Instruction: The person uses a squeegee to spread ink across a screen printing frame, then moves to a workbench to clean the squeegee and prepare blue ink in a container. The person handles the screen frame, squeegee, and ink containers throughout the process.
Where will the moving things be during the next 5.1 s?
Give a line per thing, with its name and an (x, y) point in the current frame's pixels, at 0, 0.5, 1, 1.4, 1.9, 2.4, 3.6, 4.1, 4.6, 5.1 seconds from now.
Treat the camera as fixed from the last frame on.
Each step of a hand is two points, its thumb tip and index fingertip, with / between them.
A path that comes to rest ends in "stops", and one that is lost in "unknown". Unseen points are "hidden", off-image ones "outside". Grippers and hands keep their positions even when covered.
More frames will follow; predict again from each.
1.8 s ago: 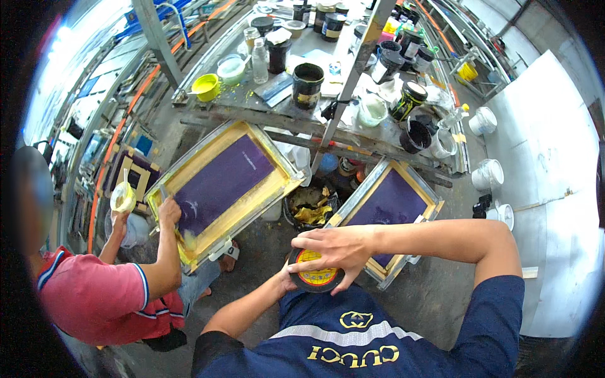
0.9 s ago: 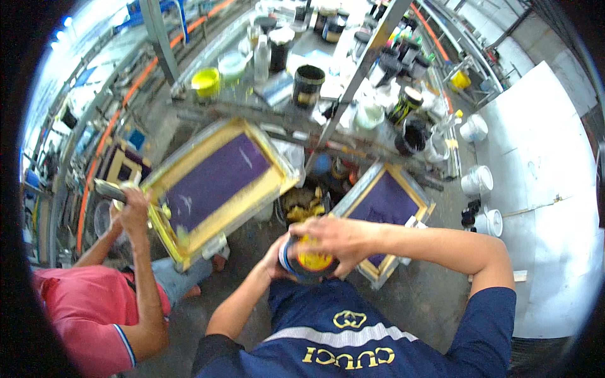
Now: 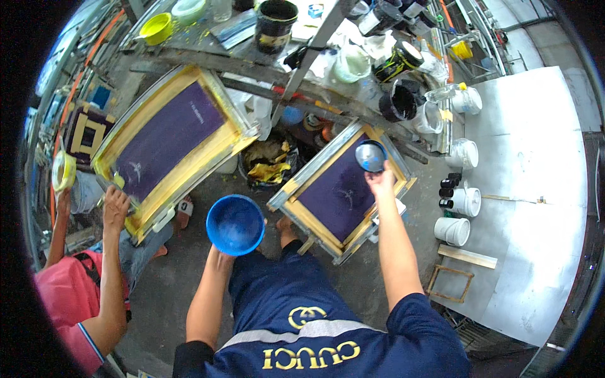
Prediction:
blue ink jar with white label: (235, 225) (243, 231) (254, 242) (276, 226) (325, 76) (324, 73) (327, 73) (324, 74) (328, 78) (304, 171)
black jar lid with yellow sticker: (371, 156) (354, 142) (357, 162) stops
white plastic spatula: hidden (339, 57) (345, 57) (364, 60) (365, 82) (373, 72) (368, 91) (366, 73) (391, 106) (321, 169)
left hand: (222, 207)/(248, 201) (230, 212)/(255, 203) (235, 217)/(260, 209) (257, 197)/(278, 193) (313, 79)/(344, 78) (317, 75)/(346, 74) (313, 73)/(345, 73) (308, 75)/(341, 74) (310, 77)/(340, 77) (271, 155)/(302, 155)
right hand: (388, 159)/(379, 159) (370, 130)/(374, 126) (350, 43)/(346, 40) (381, 58)/(383, 57) (384, 103)/(379, 91) (390, 96)/(389, 84) (383, 108)/(378, 106) (374, 92)/(377, 86) (398, 135)/(403, 127) (363, 195)/(360, 180)

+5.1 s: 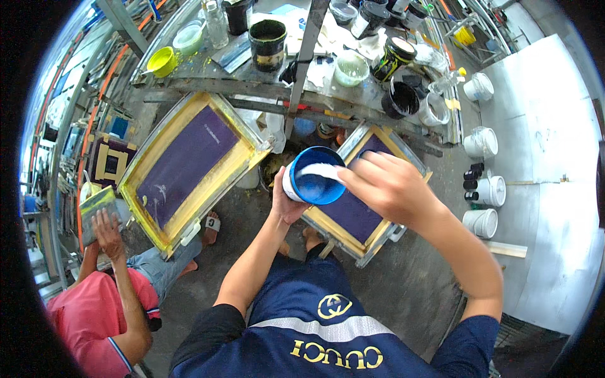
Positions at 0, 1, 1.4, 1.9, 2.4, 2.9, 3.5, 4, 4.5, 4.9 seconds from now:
blue ink jar with white label: (314, 176) (281, 218) (273, 224) (276, 227) (276, 227) (278, 229) (283, 227) (277, 228) (276, 228) (279, 238)
white plastic spatula: (322, 171) (276, 204) (272, 238) (275, 243) (279, 244) (281, 251) (293, 226) (278, 241) (281, 251) (300, 238)
left hand: (281, 165)/(310, 162) (251, 207)/(275, 202) (249, 209)/(274, 204) (251, 213)/(273, 206) (251, 214)/(273, 207) (252, 214)/(273, 207) (255, 214)/(274, 206) (256, 213)/(278, 207) (253, 213)/(274, 207) (255, 221)/(275, 216)
right hand: (359, 189)/(355, 176) (288, 220)/(291, 215) (285, 238)/(291, 236) (289, 243)/(296, 241) (291, 247)/(300, 247) (292, 251)/(301, 252) (302, 239)/(306, 243) (294, 254)/(296, 249) (294, 255)/(299, 255) (303, 253)/(306, 253)

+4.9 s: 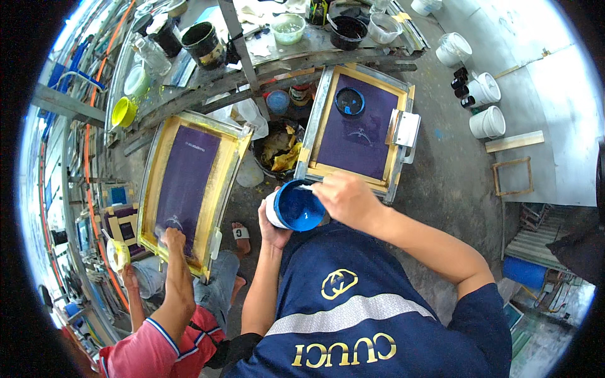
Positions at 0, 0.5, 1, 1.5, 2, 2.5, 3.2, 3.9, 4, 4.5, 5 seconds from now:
blue ink jar with white label: (295, 206) (304, 203) (319, 181) (327, 166) (332, 161) (325, 160) (320, 157) (314, 160) (315, 159) (318, 155) (323, 150)
white plastic spatula: (306, 188) (322, 208) (355, 172) (398, 164) (414, 159) (408, 154) (397, 149) (389, 145) (389, 144) (377, 136) (380, 150)
left hand: (265, 200)/(283, 188) (275, 192)/(293, 181) (289, 181)/(293, 164) (306, 167)/(296, 149) (314, 161)/(300, 145) (304, 159)/(294, 145) (299, 158)/(286, 143) (293, 163)/(281, 149) (293, 162)/(281, 149) (292, 156)/(300, 150) (295, 151)/(304, 146)
right hand: (316, 201)/(321, 201) (339, 213)/(339, 211) (374, 183)/(372, 181) (408, 170)/(406, 166) (422, 166)/(421, 164) (418, 159)/(417, 155) (408, 151)/(408, 153) (398, 147)/(399, 149) (399, 145)/(399, 148) (386, 139)/(386, 141) (391, 153)/(391, 153)

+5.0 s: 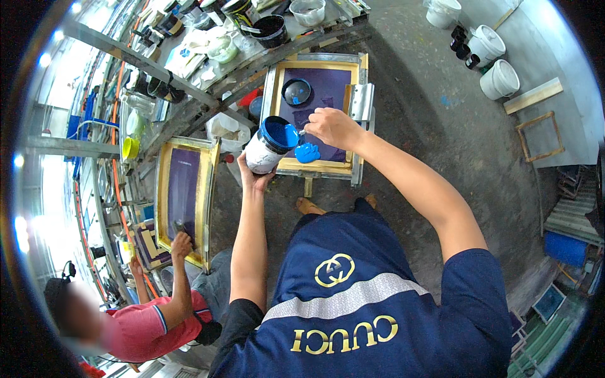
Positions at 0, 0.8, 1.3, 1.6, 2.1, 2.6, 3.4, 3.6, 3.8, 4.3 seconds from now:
blue ink jar with white label: (271, 145) (279, 155) (282, 150) (280, 149) (275, 148) (275, 148) (270, 148) (278, 148) (275, 151) (272, 151)
white plastic spatula: (301, 132) (267, 130) (266, 136) (283, 145) (291, 135) (293, 129) (293, 119) (276, 137) (281, 144) (288, 117)
left hand: (241, 151)/(256, 145) (252, 163)/(268, 154) (258, 164)/(273, 151) (263, 161)/(281, 146) (257, 164)/(274, 147) (257, 165)/(275, 148) (254, 166)/(268, 150) (263, 163)/(274, 148) (256, 167)/(270, 149) (254, 169)/(270, 153)
right hand: (314, 132)/(316, 133) (281, 124)/(282, 121) (282, 130)/(280, 128) (318, 144)/(300, 142) (335, 131)/(314, 127) (317, 133)/(313, 126) (333, 127)/(324, 119) (312, 137)/(294, 133) (325, 143)/(302, 141) (315, 123)/(307, 115)

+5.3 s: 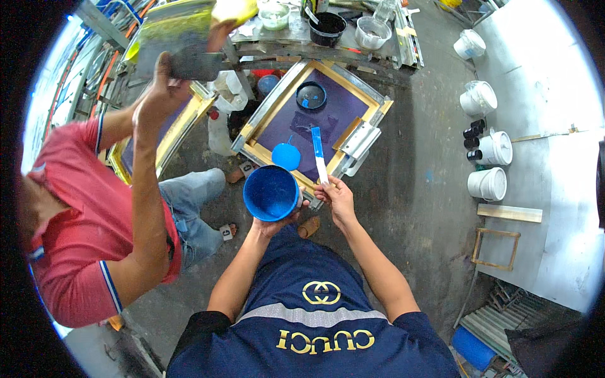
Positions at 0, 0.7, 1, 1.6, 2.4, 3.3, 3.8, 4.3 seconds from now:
blue ink jar with white label: (272, 194) (314, 187) (323, 183) (333, 161) (336, 166) (302, 156) (296, 103) (294, 10)
black jar lid with yellow sticker: (311, 95) (311, 95) (306, 101) (352, 108) (355, 146) (319, 142) (321, 78) outside
white plastic spatula: (320, 158) (295, 171) (297, 171) (297, 160) (301, 159) (264, 142) (246, 95) (214, 79)
left hand: (265, 182)/(293, 181) (289, 179)/(313, 174) (292, 186)/(314, 174) (303, 170)/(319, 158) (309, 167)/(323, 158) (270, 158)/(291, 146) (255, 109)/(272, 102) (233, 92)/(231, 84)
right hand: (325, 183)/(325, 179) (339, 142)/(340, 130) (308, 117)/(299, 81) (368, 108)/(369, 105) (359, 161)/(336, 139) (337, 139)/(332, 110) (294, 123)/(305, 99) (288, 21)/(305, 3)

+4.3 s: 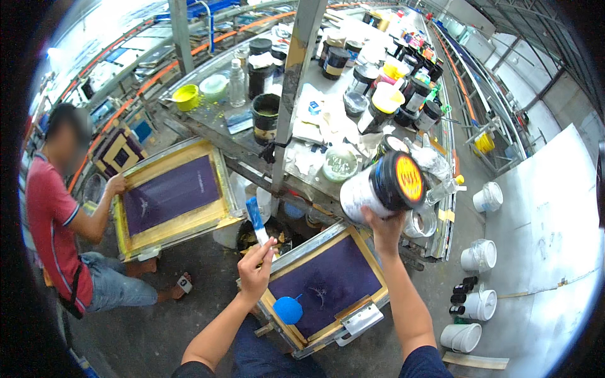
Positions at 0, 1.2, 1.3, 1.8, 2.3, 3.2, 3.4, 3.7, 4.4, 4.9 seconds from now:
blue ink jar with white label: (373, 191) (341, 81) (339, 81) (339, 81) (339, 81) hidden hidden hidden hidden hidden
black jar lid with yellow sticker: (403, 180) (351, 70) (347, 70) (347, 70) (347, 70) hidden hidden hidden hidden hidden
white plastic spatula: (257, 222) (241, 253) (244, 250) (257, 251) (253, 238) (219, 324) (215, 323) (220, 332) (240, 337) (236, 340)
white cleaning cloth: hidden (311, 100) (311, 100) (319, 98) (399, 96) (238, 336) (219, 341) (218, 348) (226, 338) (227, 337)
left hand: (272, 251)/(273, 239) (235, 258)/(241, 254) (238, 254)/(244, 250) (252, 261)/(257, 254) (244, 275)/(246, 270) (216, 345)/(213, 336) (207, 345)/(200, 335) (207, 348)/(199, 339) (221, 352)/(213, 346) (218, 356)/(211, 350)
right hand: (362, 207)/(387, 188) (331, 87)/(340, 87) (335, 87)/(342, 90) (350, 94)/(356, 100) (442, 105)/(429, 94) (262, 336)/(246, 322) (246, 343)/(226, 329) (249, 351)/(228, 339) (231, 343)/(228, 340) (232, 339)/(232, 337)

